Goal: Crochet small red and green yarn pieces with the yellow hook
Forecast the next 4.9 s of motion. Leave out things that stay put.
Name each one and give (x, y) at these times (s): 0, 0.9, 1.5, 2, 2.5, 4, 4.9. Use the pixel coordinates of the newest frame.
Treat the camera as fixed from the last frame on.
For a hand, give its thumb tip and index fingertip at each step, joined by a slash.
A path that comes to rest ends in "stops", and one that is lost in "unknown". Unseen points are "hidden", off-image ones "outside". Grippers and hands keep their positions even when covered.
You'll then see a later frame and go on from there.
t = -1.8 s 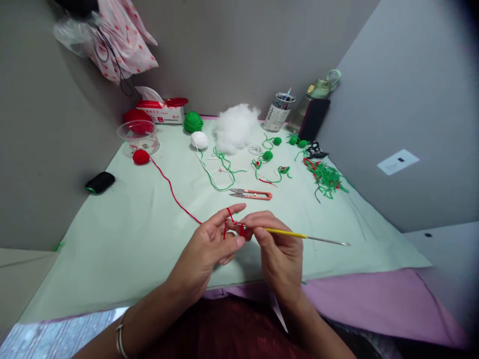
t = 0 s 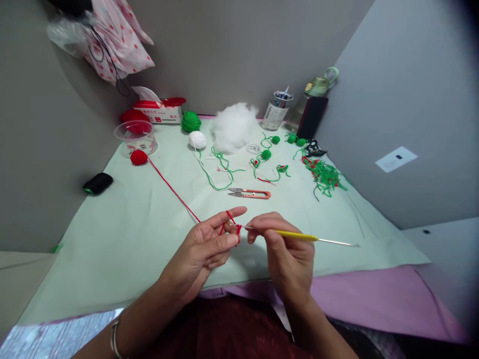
yellow crochet hook: (293, 235) (299, 226) (294, 236) (305, 237) (285, 244) (290, 232) (287, 229)
left hand: (245, 234)/(246, 210) (242, 227)/(243, 208) (249, 231)/(247, 208) (243, 225)/(245, 213) (247, 224)/(244, 207) (250, 231)/(249, 213) (245, 225)/(245, 212)
right hand: (265, 228)/(254, 227) (269, 227)/(255, 226) (264, 229)/(251, 229) (267, 231)/(255, 227) (250, 232)/(239, 227) (262, 224)/(249, 226) (255, 225)/(243, 224)

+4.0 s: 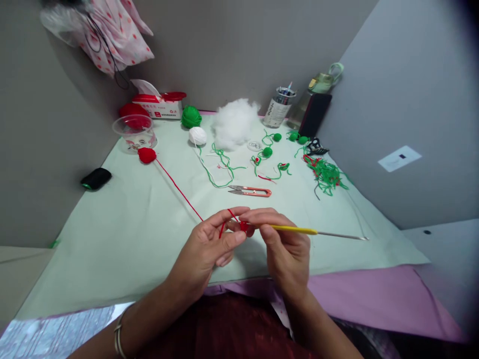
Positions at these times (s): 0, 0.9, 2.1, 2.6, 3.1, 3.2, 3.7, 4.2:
yellow crochet hook: (292, 229) (289, 226) (287, 249) (262, 277) (292, 232) (267, 264) (292, 227) (286, 234)
small red crochet piece: (244, 227) (239, 225) (243, 225) (237, 224) (243, 224) (238, 219) (244, 223) (244, 225)
small red yarn ball: (147, 156) (147, 156) (148, 158) (145, 169) stops
left hand: (250, 228)/(249, 210) (245, 222)/(245, 209) (249, 223)/(244, 199) (244, 222)/(241, 198) (247, 221)/(245, 203) (246, 219)/(244, 203) (248, 220)/(247, 207) (249, 224)/(241, 197)
right hand: (263, 221)/(250, 223) (255, 222)/(243, 221) (253, 224)/(242, 217) (245, 240)/(230, 231) (252, 225)/(239, 221) (246, 230)/(234, 222) (254, 222)/(243, 218) (254, 222)/(243, 217)

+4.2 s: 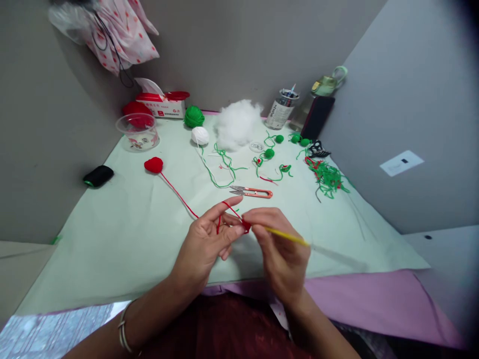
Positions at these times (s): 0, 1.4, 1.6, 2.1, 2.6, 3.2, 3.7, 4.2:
yellow crochet hook: (288, 236) (254, 269) (308, 224) (289, 221) (271, 210) (279, 223) (284, 230) (280, 221)
small red crochet piece: (246, 226) hidden (239, 220) (245, 227) (248, 229) (241, 225) stops
left hand: (252, 225)/(244, 198) (248, 217)/(247, 204) (242, 218)/(241, 205) (251, 227)/(243, 198) (249, 230)/(246, 203) (248, 228)/(235, 191) (252, 229)/(242, 198) (241, 217)/(240, 199)
right hand: (256, 223)/(245, 218) (245, 233)/(232, 226) (272, 219)/(260, 217) (261, 218)/(251, 217) (267, 207)/(256, 215) (243, 222)/(244, 222) (253, 218)/(245, 217) (245, 221)/(247, 218)

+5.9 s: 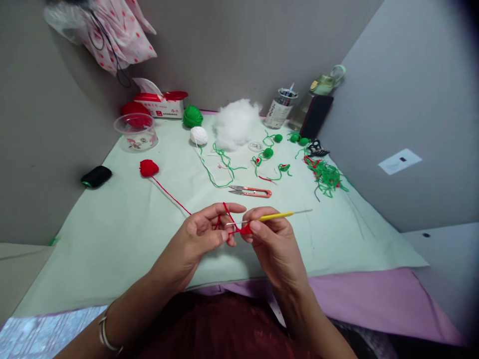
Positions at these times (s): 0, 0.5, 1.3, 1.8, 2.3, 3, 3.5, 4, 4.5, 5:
yellow crochet hook: (275, 215) (278, 217) (285, 230) (281, 241) (270, 217) (265, 236) (284, 228) (284, 231) (301, 231) (276, 237)
small red crochet piece: (245, 230) (248, 228) (243, 226) (240, 225) (235, 229) (234, 224) (236, 226) stops
left hand: (238, 231)/(245, 211) (239, 235)/(239, 192) (245, 225)/(233, 189) (245, 223)/(234, 191) (241, 230)/(229, 189) (238, 228)/(224, 185) (241, 228)/(221, 183) (240, 230)/(222, 183) (239, 229)/(222, 185) (248, 232)/(221, 183)
right hand: (248, 223)/(252, 220) (249, 220)/(254, 217) (245, 223)/(251, 221) (245, 227)/(243, 225) (233, 223)/(239, 219) (237, 232)/(240, 222) (251, 224)/(254, 222) (252, 225)/(256, 225) (269, 222)/(263, 223) (240, 226)/(241, 224)

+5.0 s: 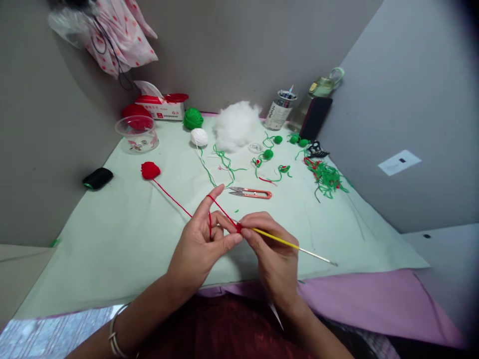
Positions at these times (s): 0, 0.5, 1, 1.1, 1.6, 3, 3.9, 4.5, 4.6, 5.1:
yellow crochet hook: (276, 238) (281, 227) (291, 228) (299, 230) (307, 231) (293, 226) (301, 239) (309, 211) stops
small red crochet piece: (239, 228) (248, 229) (253, 229) (258, 232) (263, 222) (251, 214) (249, 214) (252, 221) stops
left hand: (249, 233)/(222, 185) (213, 202)/(214, 183) (188, 168)/(186, 182) (228, 177)/(223, 206) (238, 209)/(244, 217) (248, 206)/(248, 188) (250, 213)/(250, 191) (255, 221)/(255, 194) (256, 220)/(254, 194) (249, 211)/(247, 195)
right hand: (241, 228)/(242, 226) (248, 223)/(255, 223) (252, 224)/(258, 223) (256, 227)/(264, 228) (263, 220)/(267, 221) (259, 212)/(258, 209) (259, 217)/(252, 212) (286, 207)/(270, 210) stops

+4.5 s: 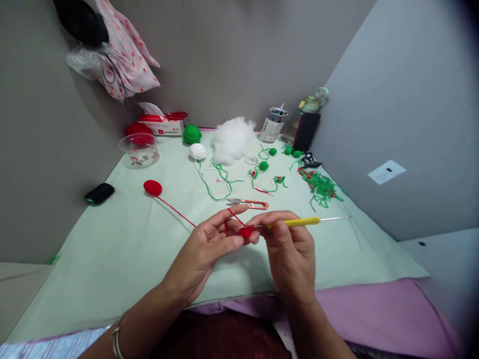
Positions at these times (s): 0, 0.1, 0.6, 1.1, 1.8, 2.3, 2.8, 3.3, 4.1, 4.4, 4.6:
yellow crochet hook: (297, 222) (298, 223) (296, 225) (292, 226) (302, 242) (294, 237) (476, 292) (284, 276) (286, 238) (285, 237) (284, 245)
small red crochet piece: (245, 233) (247, 231) (246, 231) (242, 231) (238, 233) (243, 230) (363, 267) (297, 250) (241, 235) (238, 231) (238, 230)
left hand: (248, 233)/(249, 207) (249, 232)/(247, 207) (242, 224)/(240, 208) (240, 228)/(239, 206) (238, 225)/(235, 204) (244, 227)/(244, 207) (340, 264)/(396, 235) (253, 227)/(252, 208) (243, 231)/(244, 212) (236, 224)/(233, 204) (243, 227)/(231, 199)
right hand: (276, 219)/(262, 222) (277, 220)/(262, 223) (275, 219)/(263, 223) (275, 218)/(263, 222) (262, 236)/(247, 231) (265, 226)/(252, 227) (388, 260)/(373, 262) (254, 237)/(248, 228) (260, 229)/(247, 230) (254, 228)/(244, 226) (251, 230)/(242, 227)

